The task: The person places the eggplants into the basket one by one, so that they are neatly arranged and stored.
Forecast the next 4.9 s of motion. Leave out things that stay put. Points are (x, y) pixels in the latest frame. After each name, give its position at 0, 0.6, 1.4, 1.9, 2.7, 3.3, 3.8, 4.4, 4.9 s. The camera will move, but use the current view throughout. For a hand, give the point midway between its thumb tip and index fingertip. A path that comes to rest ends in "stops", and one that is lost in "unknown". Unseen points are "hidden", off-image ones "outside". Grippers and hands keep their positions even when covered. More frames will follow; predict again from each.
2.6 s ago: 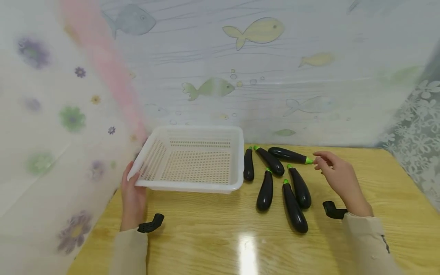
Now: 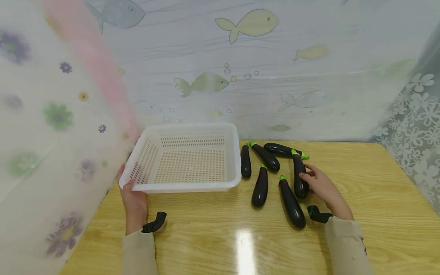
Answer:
dark eggplant with green stem: (300, 175) (306, 169) (294, 162) (285, 156) (269, 154) (261, 154) (261, 149) (244, 150) (238, 154)
right hand: (300, 167) (308, 162) (297, 154) (290, 149) (272, 146) (261, 147) (262, 145) (242, 149) (236, 152)

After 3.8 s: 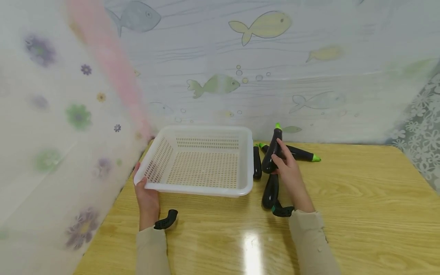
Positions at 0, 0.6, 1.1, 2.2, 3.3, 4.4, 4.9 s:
dark eggplant with green stem: (272, 150) (258, 151) (253, 154) (242, 160) (242, 160) (239, 166) (239, 165)
right hand: (273, 146) (253, 150) (247, 152) (232, 163) (231, 166) (230, 173) (228, 172)

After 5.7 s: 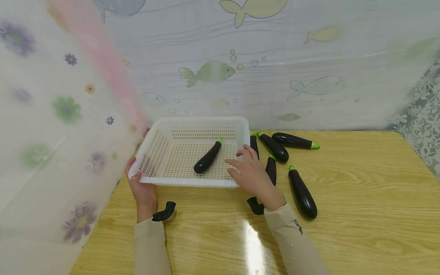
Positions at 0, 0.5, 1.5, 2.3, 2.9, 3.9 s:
right hand: (225, 165) (226, 165) (232, 161) (254, 149) (266, 152) (261, 164)

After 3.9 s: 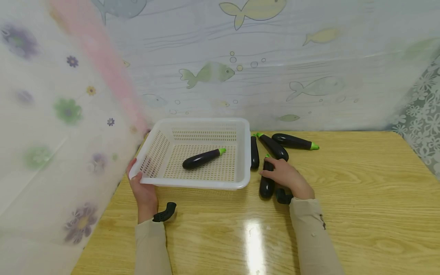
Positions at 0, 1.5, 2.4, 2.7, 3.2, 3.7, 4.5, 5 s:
dark eggplant with green stem: (267, 178) (267, 166) (260, 157) (263, 149) (259, 148) (245, 152) (220, 156) (215, 154)
right hand: (261, 165) (265, 155) (262, 145) (266, 139) (264, 138) (250, 139) (229, 139) (223, 138)

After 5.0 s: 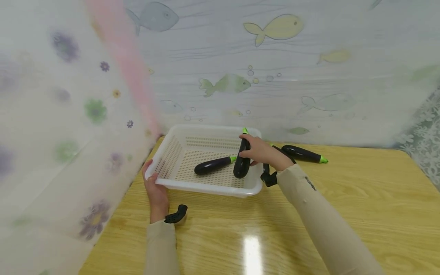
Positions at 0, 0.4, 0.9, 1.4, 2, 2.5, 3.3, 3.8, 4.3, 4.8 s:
dark eggplant with green stem: (243, 155) (240, 156) (238, 160) (236, 164) (236, 166) (230, 169) (214, 166) (208, 169) (200, 169) (195, 171)
right hand: (237, 145) (234, 145) (231, 150) (229, 153) (230, 156) (224, 160) (209, 155) (205, 157) (198, 164) (191, 164)

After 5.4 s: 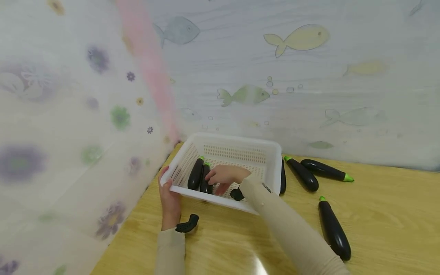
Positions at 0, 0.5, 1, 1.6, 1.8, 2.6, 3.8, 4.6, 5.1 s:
right hand: (205, 181) (205, 185) (209, 184) (214, 178) (217, 174) (253, 170) (281, 168) (276, 171) (274, 179)

